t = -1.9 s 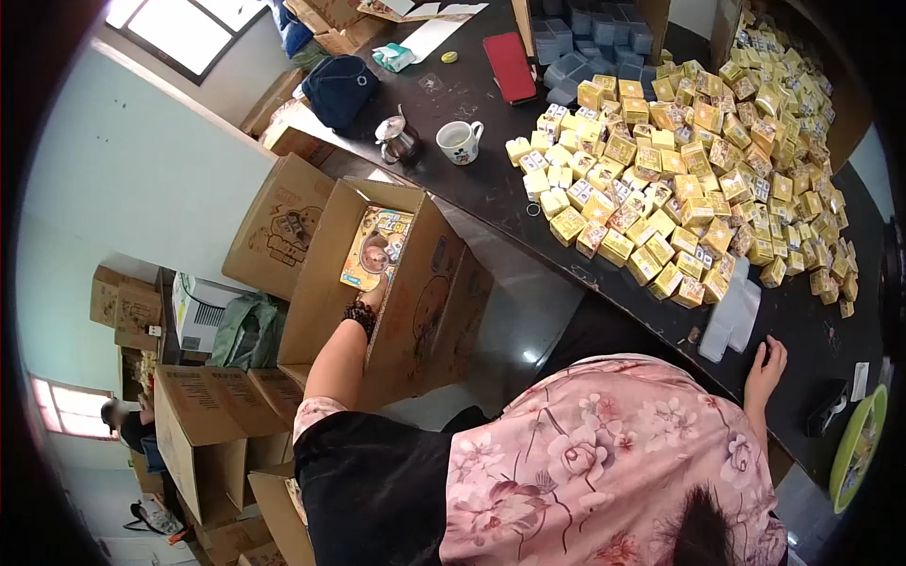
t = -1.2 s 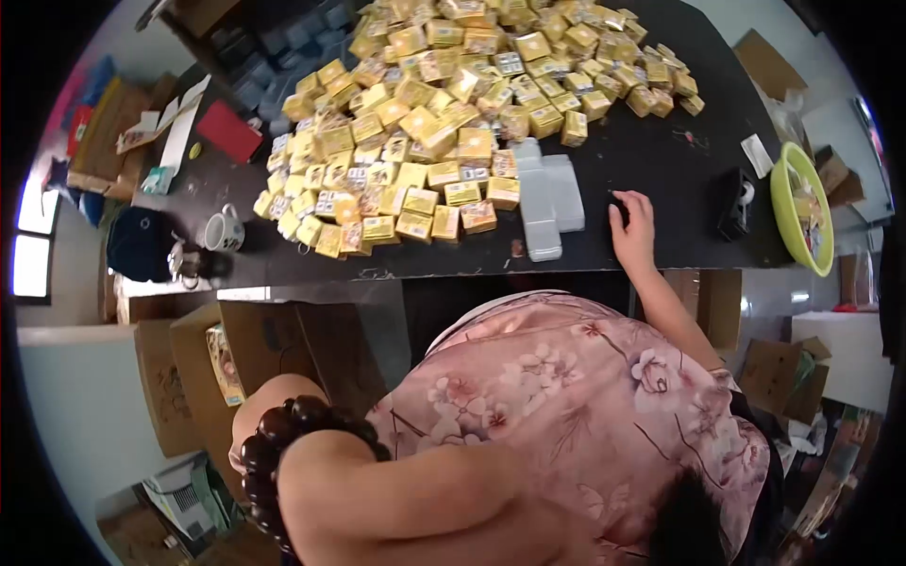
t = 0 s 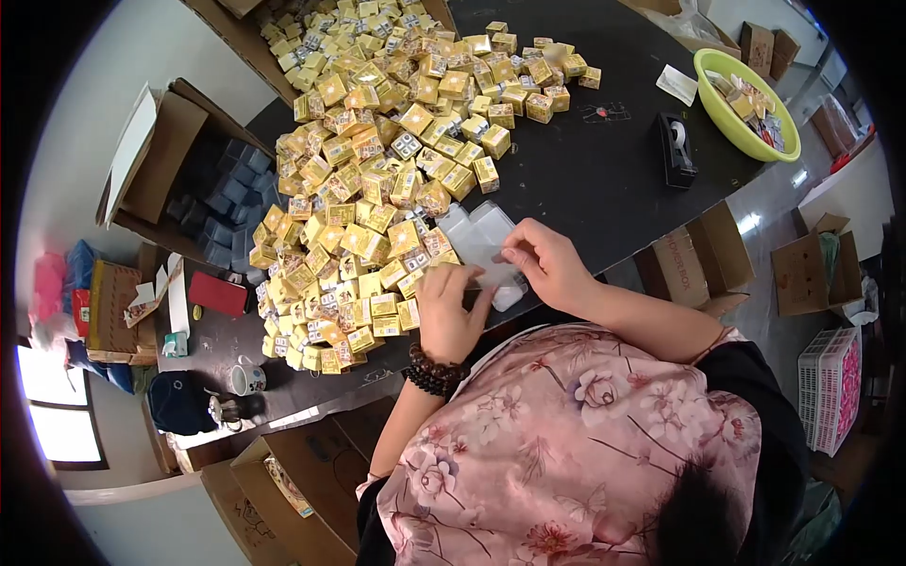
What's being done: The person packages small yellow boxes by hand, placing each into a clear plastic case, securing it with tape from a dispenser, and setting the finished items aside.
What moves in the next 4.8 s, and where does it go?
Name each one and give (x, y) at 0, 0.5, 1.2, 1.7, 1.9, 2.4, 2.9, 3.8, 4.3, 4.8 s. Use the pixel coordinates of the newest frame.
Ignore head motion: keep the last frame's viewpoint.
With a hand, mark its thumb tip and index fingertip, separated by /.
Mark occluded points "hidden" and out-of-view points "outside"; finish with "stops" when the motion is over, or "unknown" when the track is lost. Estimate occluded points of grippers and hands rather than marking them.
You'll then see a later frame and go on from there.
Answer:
clear plastic case: (490, 269) (516, 305) (454, 286) (453, 296) (457, 295) (467, 290) (495, 267) (464, 316) (436, 322) (439, 383)
small yellow box: hidden hidden (499, 251) (496, 263) (500, 261) (495, 261) (494, 256) (461, 309) (421, 306) (415, 394)
left hand: (491, 290)/(479, 272) (495, 337)/(495, 332) (460, 307)/(446, 271) (469, 320)/(454, 282) (469, 320)/(453, 280) (485, 315)/(473, 283) (459, 338)/(456, 316) (459, 323)/(426, 280) (413, 314)/(403, 298) (412, 407)/(429, 361)
right hand: (507, 252)/(510, 247) (506, 311)/(476, 289) (513, 273)/(490, 234) (512, 274)/(488, 234) (517, 271)/(490, 229) (509, 284)/(492, 251) (502, 263)/(506, 221) (464, 284)/(454, 286) (435, 265)/(427, 254) (427, 210)/(412, 196)

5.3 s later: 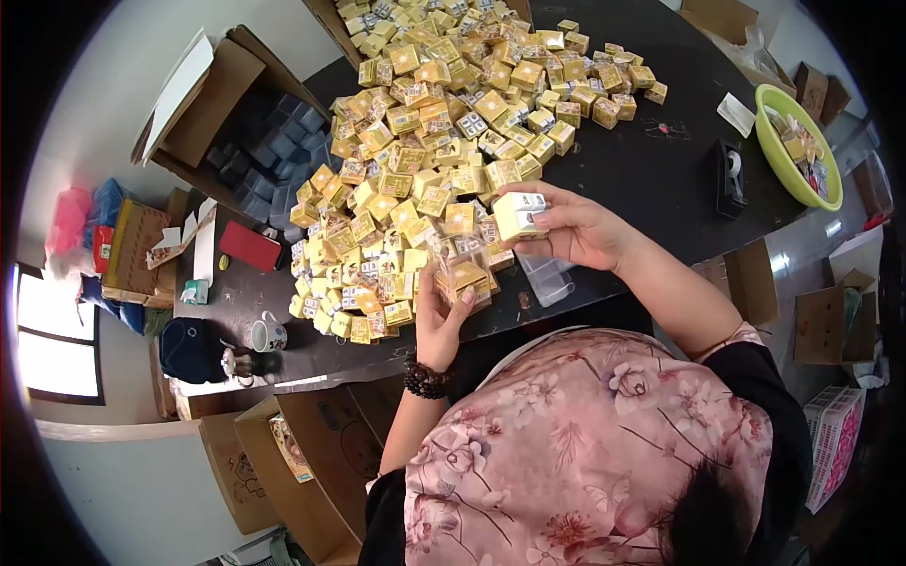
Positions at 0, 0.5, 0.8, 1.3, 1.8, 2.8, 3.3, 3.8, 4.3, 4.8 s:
clear plastic case: (459, 269) (509, 283) (514, 286) (531, 295) (545, 326) (576, 321) (593, 307) (630, 262) (615, 227) (614, 229)
small yellow box: (464, 275) (506, 294) (511, 303) (527, 310) (553, 344) (576, 344) (593, 327) (625, 279) (614, 244) (613, 246)
yellow keychain cube with white buttons: (520, 216) (521, 266) (517, 271) (529, 283) (542, 314) (575, 308) (593, 296) (633, 253) (617, 216) (615, 218)
black tape dispenser: (729, 177) (729, 177) (729, 177) (729, 177) (729, 177) (729, 177) (729, 177) (669, 166) (615, 172) (615, 172)
left hand: (472, 292)/(446, 253) (530, 290)/(490, 246) (533, 298)/(484, 247) (544, 331)/(522, 260) (516, 284)/(551, 274) (562, 305)/(573, 275) (585, 270)/(603, 275) (637, 234)/(642, 225) (612, 189)/(627, 199) (612, 190)/(626, 200)
right hand: (536, 217)/(503, 188) (537, 264)/(547, 239) (548, 270)/(542, 261) (550, 288)/(553, 277) (548, 307)/(543, 286) (586, 306)/(574, 286) (721, 204)/(761, 199) (668, 197)/(693, 177) (628, 194)/(626, 196) (633, 219)/(632, 222)

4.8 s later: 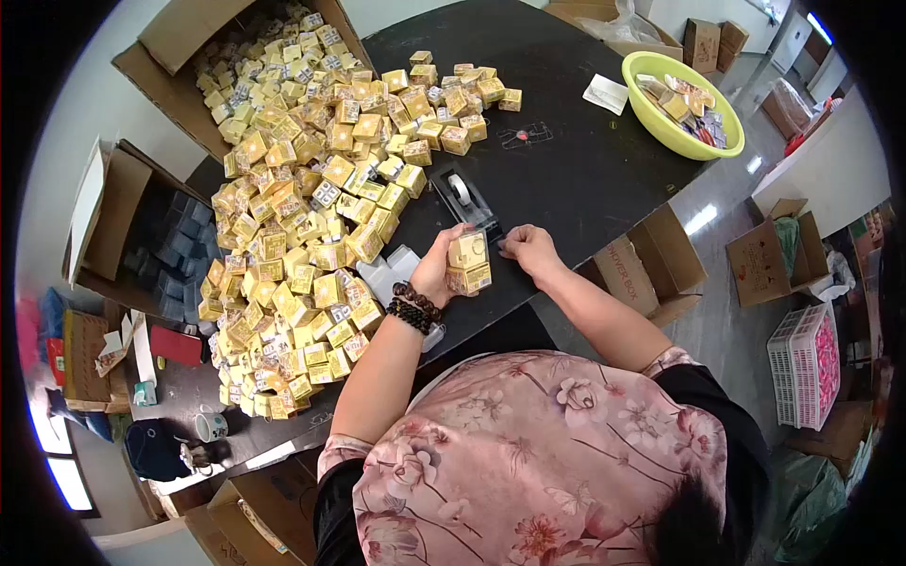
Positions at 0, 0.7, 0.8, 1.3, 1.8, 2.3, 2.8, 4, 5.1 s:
clear plastic case: (469, 262) (476, 276) (464, 265) (465, 253) (450, 253) (495, 274) (616, 196) (626, 197) (626, 197)
small yellow box: (471, 279) (478, 295) (468, 280) (471, 269) (466, 264) (524, 279) hidden (629, 209) (629, 209)
yellow keychain cube with white buttons: (467, 250) (474, 265) (461, 254) (461, 242) (440, 243) (480, 265) (613, 192) (623, 189) (623, 189)
clear plastic case: hidden hidden hidden hidden hidden (400, 299) (400, 299) (376, 327) (351, 370)
left hand: (455, 225)/(477, 228) (462, 250)/(476, 230) (445, 230)/(470, 227) (447, 221)/(476, 236) (408, 234)/(452, 225) (440, 255)/(485, 245) (421, 342)/(413, 327) (392, 354)/(374, 343) (344, 401)/(344, 368)
right hand: (497, 241)/(498, 244) (480, 270)/(498, 274) (484, 240)/(499, 243) (496, 240)/(494, 246) (472, 276)/(480, 292) (526, 255)/(479, 275) (601, 200)/(611, 181) (401, 330)/(405, 322) (349, 204)/(350, 191)

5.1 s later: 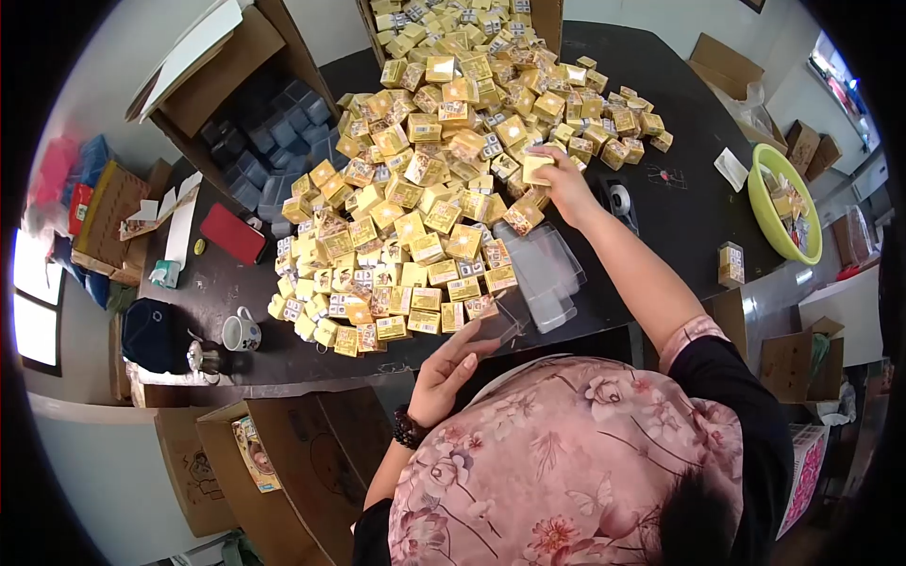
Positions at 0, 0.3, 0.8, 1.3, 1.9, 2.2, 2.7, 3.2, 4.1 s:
clear plastic case: (494, 328) (504, 312) (457, 286) (506, 271) (525, 295) (523, 301) (521, 302) (548, 292) (548, 322)
small yellow box: hidden hidden (536, 255) (517, 307) (576, 263) (565, 270) (548, 281) (555, 278) (550, 318)
yellow keychain cube with white buttons: (538, 168) (562, 196) (610, 257) stops
left hand: (474, 358)/(480, 324) (495, 349)/(492, 310) (488, 328)/(440, 279) (549, 325)/(490, 256) (521, 322)/(513, 277) (518, 327)/(523, 288) (520, 328)/(528, 302) (538, 347)/(545, 329) (544, 336)/(526, 284)
right hand: (533, 167)/(529, 155) (555, 216)/(561, 202) (556, 225)/(527, 232) (541, 320)/(522, 291) (583, 274)/(568, 236) (578, 287)/(564, 236) (564, 299)/(552, 252) (576, 281)/(576, 245) (559, 291)/(549, 283)

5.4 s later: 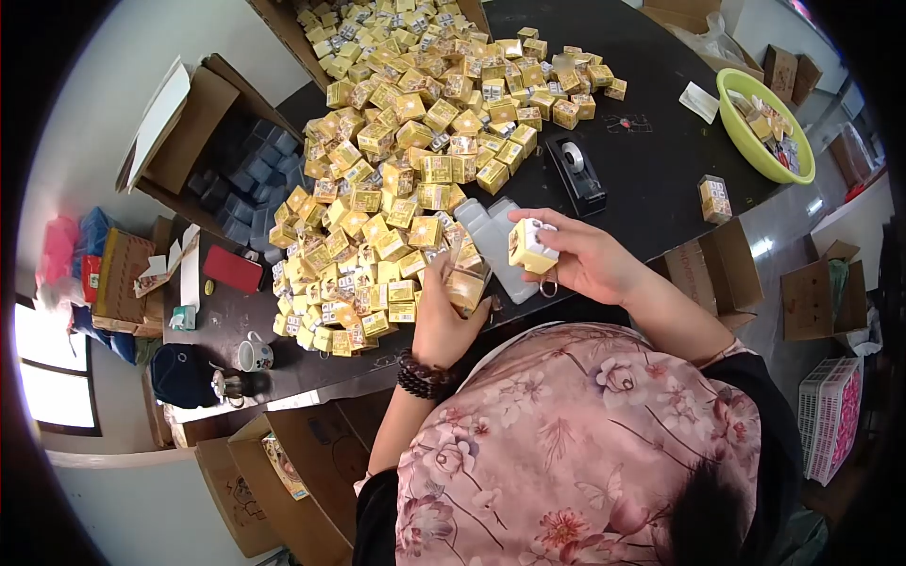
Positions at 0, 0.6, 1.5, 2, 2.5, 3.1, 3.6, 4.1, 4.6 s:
clear plastic case: (463, 276) (484, 288) (499, 311) (514, 321) (513, 320) (520, 321) (517, 316) (517, 308) (498, 284)
small yellow box: (464, 289) (484, 306) (509, 332) (520, 340) (514, 340) (523, 338) (521, 335) (523, 326) (499, 297)
yellow keychain cube with white buttons: (532, 245) (488, 281) (493, 302) (508, 307) (512, 306) (519, 311) (517, 302) (516, 296) (499, 277)
left hand: (490, 305)/(455, 256) (513, 311)/(467, 253) (457, 281)/(494, 261) (508, 317)/(514, 266) (517, 324)/(514, 279) (511, 290)/(521, 277) (504, 288)/(527, 282) (502, 281)/(523, 272) (504, 281)/(490, 249)
right hand: (541, 226)/(512, 218) (519, 275)/(517, 268) (510, 305)/(497, 287) (513, 301)/(525, 287) (518, 290)/(509, 287) (526, 304)/(510, 294) (594, 187)/(595, 190) (591, 207)/(591, 210) (522, 282)/(526, 295)

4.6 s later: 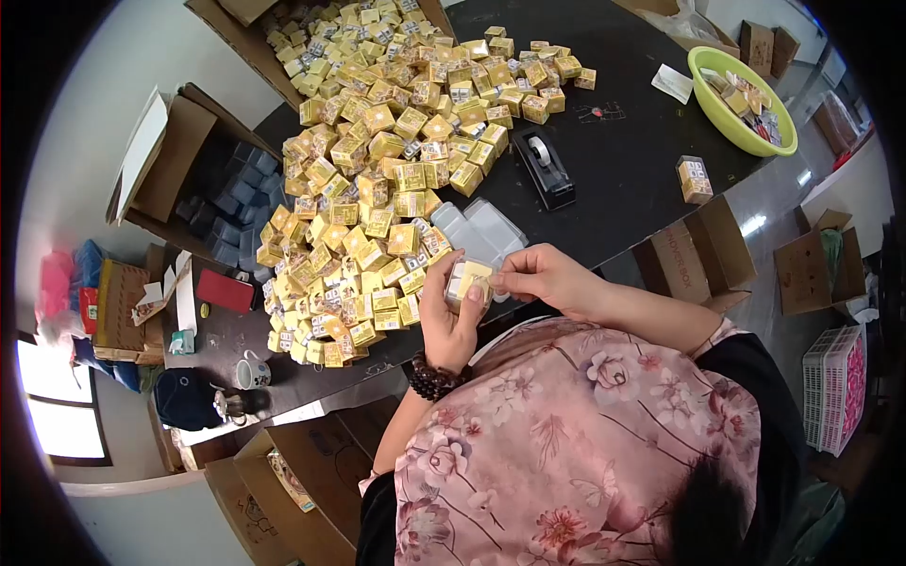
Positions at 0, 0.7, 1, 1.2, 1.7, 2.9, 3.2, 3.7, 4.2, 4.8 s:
clear plastic case: (694, 180) (694, 180) (694, 180) (694, 180) (694, 180) (705, 175) (686, 133) (676, 123) stops
yellow keychain cube with white buttons: (692, 171) (692, 171) (692, 171) (692, 171) (692, 171) (703, 168) (684, 128) (674, 120) stops
clear plastic case: (470, 286) (483, 294) (476, 284) (457, 277) (444, 277) (681, 176) (662, 138) (658, 129) stops
small yellow box: (471, 299) (497, 311) (493, 297) (476, 289) (465, 285) hidden hidden hidden (662, 142) (662, 142)
yellow keychain cube with white buttons: (469, 279) (475, 283) (466, 274) (446, 267) (430, 270) (679, 173) (662, 136) (657, 127) stops
left hand: (475, 283)/(459, 252) (436, 274)/(473, 260) (427, 275)/(462, 253) (431, 282)/(450, 252) (439, 284)/(437, 250) (511, 296)/(512, 269) (518, 293)/(521, 272) (511, 293)/(518, 276) (489, 292)/(488, 279) (463, 289)/(432, 258)
right hand: (493, 281)/(499, 294) (557, 178)/(560, 184) (567, 186)/(567, 186) (567, 202)/(568, 203) (482, 289)/(488, 298) (674, 181)/(694, 164) (658, 150)/(668, 129) (656, 141)/(669, 120) (484, 240)/(498, 207) (489, 237)/(483, 223)

